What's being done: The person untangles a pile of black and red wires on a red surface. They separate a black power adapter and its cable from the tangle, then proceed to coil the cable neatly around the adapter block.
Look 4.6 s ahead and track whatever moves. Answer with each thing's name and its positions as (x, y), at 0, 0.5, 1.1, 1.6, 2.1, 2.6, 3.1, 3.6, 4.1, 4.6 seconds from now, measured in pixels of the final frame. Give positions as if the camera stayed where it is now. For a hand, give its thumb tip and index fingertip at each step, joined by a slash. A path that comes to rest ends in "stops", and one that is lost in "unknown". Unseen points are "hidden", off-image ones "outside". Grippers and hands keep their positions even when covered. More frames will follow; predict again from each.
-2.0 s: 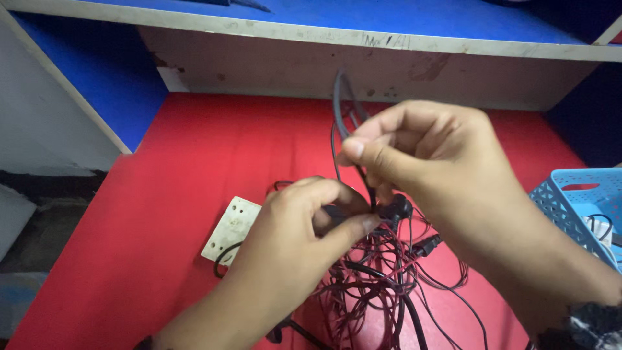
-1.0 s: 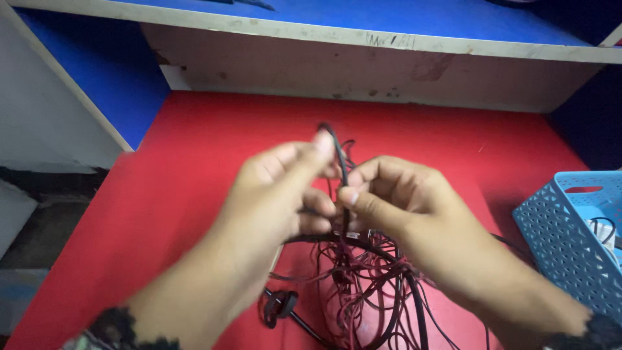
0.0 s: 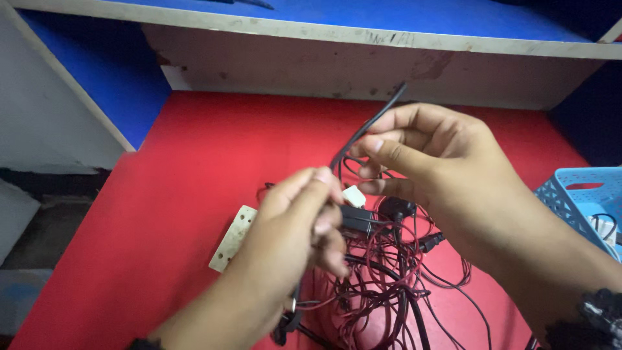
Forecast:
black power adapter with cable: (352, 220) (322, 215) (308, 213) (308, 200) (318, 177) (358, 184) (378, 139) (361, 73) (356, 85) (329, 54)
left hand: (325, 177)/(340, 202) (267, 190)/(280, 207) (240, 209)/(244, 222) (258, 223)/(262, 174) (311, 205)/(309, 149) (318, 177)/(307, 154) (299, 158)/(341, 178) (283, 122)/(355, 144) (271, 123)/(342, 152) (245, 82)/(334, 103)
right hand: (379, 142)/(374, 136) (323, 182)/(322, 178) (298, 221)/(301, 198) (305, 218)/(305, 184) (321, 194)/(328, 142) (371, 230)/(417, 144) (375, 237)/(430, 156) (394, 193)/(429, 143) (384, 181)/(397, 135) (378, 190)/(365, 198)

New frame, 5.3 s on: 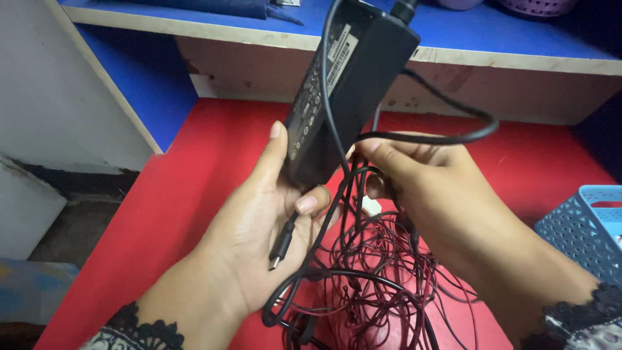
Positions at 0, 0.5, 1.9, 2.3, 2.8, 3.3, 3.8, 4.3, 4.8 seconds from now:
black power adapter with cable: (348, 92) (337, 69) (183, 187) (177, 224) (215, 230) (239, 235) (238, 232) (252, 234) (270, 228)
thick black power cord with three-pin plug: (369, 278) (369, 278) (369, 278) (369, 278) (369, 278) (369, 278) (369, 278) (412, 278) (410, 288)
white square socket box: (274, 264) (274, 264) (274, 264) (303, 228) (326, 234) (330, 236) (322, 258) stops
left hand: (276, 128)/(327, 157) (267, 99)/(327, 124) (150, 206)/(185, 217) (157, 241)/(179, 256) (194, 243)/(208, 256) (214, 243)/(225, 257) (219, 230)/(217, 237) (228, 243)/(205, 226) (314, 230)/(314, 223)
right hand: (370, 146)/(355, 152) (340, 158)/(337, 164) (245, 237)/(235, 216) (262, 271)/(240, 250) (289, 269)/(266, 254) (302, 287)/(271, 257) (361, 244)/(348, 227) (415, 226)/(420, 229) (416, 229)/(426, 210)

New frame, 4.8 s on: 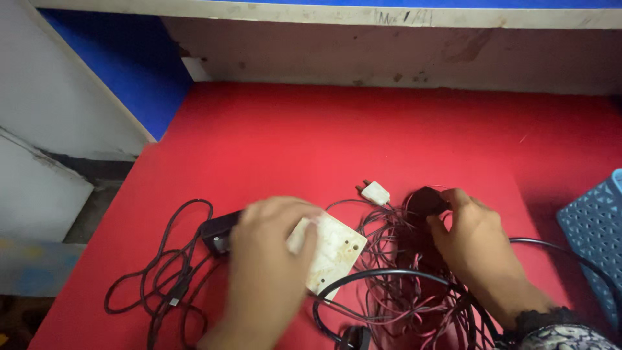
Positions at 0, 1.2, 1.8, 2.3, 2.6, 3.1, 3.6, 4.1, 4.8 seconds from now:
thick black power cord with three-pin plug: (423, 276) (446, 217) (385, 225) (381, 225) (404, 215) (391, 157) (389, 197) (371, 146) (354, 108)
left hand: (311, 226)/(312, 217) (395, 174)/(393, 185) (351, 177)/(349, 189) (358, 196)/(323, 205) (392, 179)/(357, 193) (325, 159)/(330, 200) (372, 161)/(353, 197) (307, 86)/(330, 135) (256, 62)/(277, 106)
right hand: (430, 215)/(443, 194) (400, 205)/(415, 138) (404, 242)/(398, 215) (395, 220)/(387, 200) (412, 191)/(412, 181) (443, 197)/(419, 186) (403, 174)/(387, 170) (408, 198)/(381, 197) (429, 194)/(409, 205)

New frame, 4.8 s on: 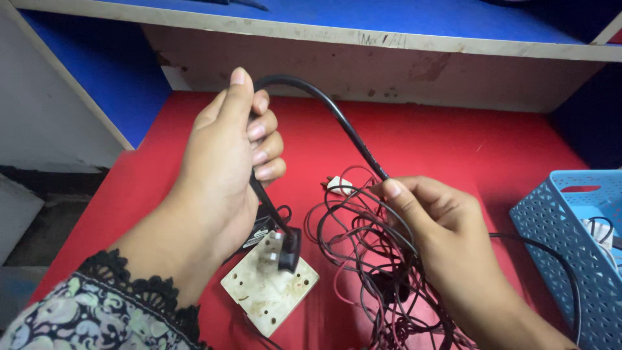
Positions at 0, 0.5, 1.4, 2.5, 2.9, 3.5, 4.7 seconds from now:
thick black power cord with three-pin plug: (326, 100) (355, 132) (399, 158) (400, 178) (418, 156) (421, 105) (345, 143)
tangled red and black wire with white plug: (384, 262) (404, 259) (407, 273) (422, 290) (392, 265) (399, 284) (403, 276)
left hand: (240, 72)/(258, 110) (329, 101)/(313, 96) (394, 133)/(349, 146) (422, 198)/(380, 196) (414, 137)/(377, 147) (413, 28)/(370, 60) (280, 162)/(288, 202)
right hand: (392, 190)/(375, 201) (395, 169)/(389, 188) (384, 206)/(383, 210) (400, 202)/(393, 214) (391, 243)/(400, 239) (396, 274)/(402, 267) (414, 247)/(406, 242)

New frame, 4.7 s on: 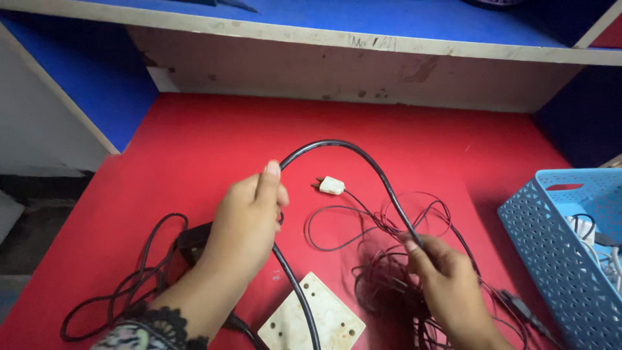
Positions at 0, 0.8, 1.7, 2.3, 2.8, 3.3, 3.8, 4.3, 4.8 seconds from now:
thick black power cord with three-pin plug: (340, 144) (336, 172) (366, 211) (367, 211) (360, 208) (370, 211) (382, 198) (338, 163) (383, 226)
tangled red and black wire with white plug: (398, 277) (422, 278) (403, 279) (395, 286) (406, 293) (412, 295) (411, 298) (401, 288) (400, 288)
left hand: (275, 164)/(283, 205) (289, 215)/(259, 238) (346, 205)/(332, 195) (352, 203)/(340, 212) (317, 189)/(305, 209) (349, 197)/(340, 192) (367, 190)/(339, 200) (282, 132)/(275, 160) (370, 225)/(351, 225)
right hand: (408, 247)/(400, 242) (419, 219)/(419, 209) (395, 254)/(418, 258) (380, 219)/(373, 221) (382, 244)/(388, 247) (388, 236)/(389, 236) (395, 238)/(391, 228) (393, 227)/(398, 231) (390, 236)/(394, 231)

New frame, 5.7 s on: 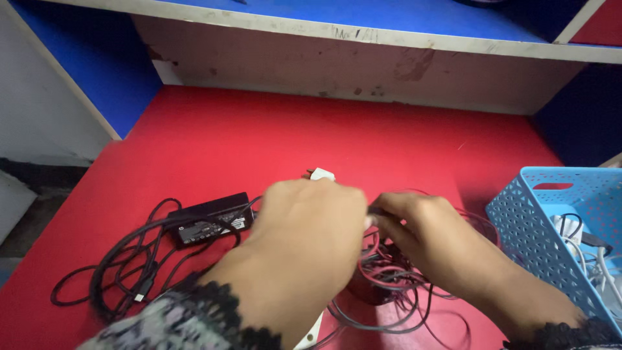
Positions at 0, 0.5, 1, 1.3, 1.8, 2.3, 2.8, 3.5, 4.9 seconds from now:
thick black power cord with three-pin plug: (372, 210) (369, 198) (369, 185) (371, 177) (346, 180) (342, 175) (329, 169) (196, 268) (202, 289)
white square socket box: (311, 332) (311, 332) (311, 332) (311, 332) (311, 332) (311, 332) (311, 332) (311, 332) (341, 266)
tangled red and black wire with white plug: (389, 277) (403, 285) (403, 277) (396, 277) (388, 283) (381, 272) (353, 251) stops
left hand: (343, 238)/(338, 231) (352, 194)/(355, 229) (368, 200)/(336, 199) (353, 166)/(351, 191) (314, 179)/(319, 170) (333, 169)/(328, 173) (309, 170)/(310, 179) (173, 232)/(166, 228) (164, 252)/(158, 235)
right hand: (367, 219)/(363, 209) (380, 236)/(384, 221) (381, 212)/(390, 200) (379, 227)/(403, 217) (371, 226)/(372, 217) (368, 227)/(364, 180) (383, 178)/(379, 173) (229, 231)/(221, 233) (297, 263)/(307, 254)

